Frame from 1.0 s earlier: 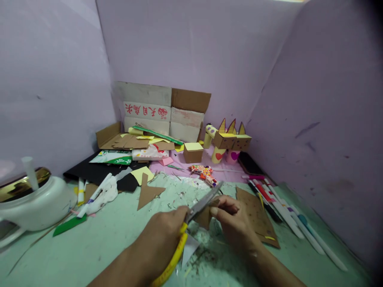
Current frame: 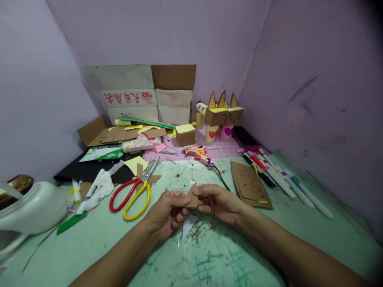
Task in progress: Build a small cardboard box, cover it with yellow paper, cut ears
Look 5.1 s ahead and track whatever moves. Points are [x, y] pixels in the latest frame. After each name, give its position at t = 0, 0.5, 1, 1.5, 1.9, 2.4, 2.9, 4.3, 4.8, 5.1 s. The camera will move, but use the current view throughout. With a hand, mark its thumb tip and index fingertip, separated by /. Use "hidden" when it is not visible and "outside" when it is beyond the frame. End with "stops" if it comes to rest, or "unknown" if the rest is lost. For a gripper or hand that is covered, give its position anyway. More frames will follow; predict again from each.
brown cardboard ear piece: [192, 198] [192, 193] [186, 185] [187, 189] [188, 189] [173, 176] [163, 171] [187, 195] [184, 187] [186, 185]
brown cardboard ear piece: hidden hidden [199, 187] [198, 188] [198, 187] [196, 180] stops
white paper triangle: [188, 226] [188, 226] [188, 226] [188, 226] [188, 226] [188, 226] [188, 224] [189, 189] [196, 181] hidden
left hand: [193, 199]/[186, 204] [198, 200]/[185, 208] [187, 186]/[181, 197] [188, 190]/[184, 193] [188, 193]/[184, 192] [177, 184]/[171, 180] [167, 179]/[161, 175] [191, 188]/[186, 196] [188, 186]/[183, 193] [192, 191]/[190, 196]
right hand: [194, 193]/[193, 194] [193, 193]/[197, 193] [198, 184]/[198, 176] [199, 192]/[197, 186] [201, 197]/[193, 184] [202, 186]/[199, 165] [191, 230]/[185, 225] [193, 182]/[194, 193] [199, 186]/[201, 189] [190, 197]/[190, 199]

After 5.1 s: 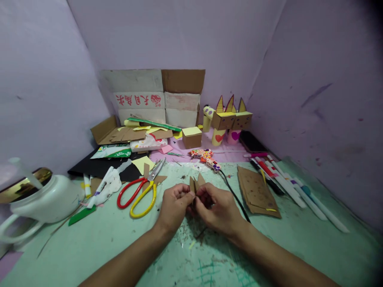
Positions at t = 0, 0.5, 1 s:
left hand: [198, 193]/[195, 198] [194, 190]/[187, 196] [196, 192]/[191, 197]
right hand: [195, 199]/[195, 201] [206, 185]/[209, 193] [195, 198]/[200, 198]

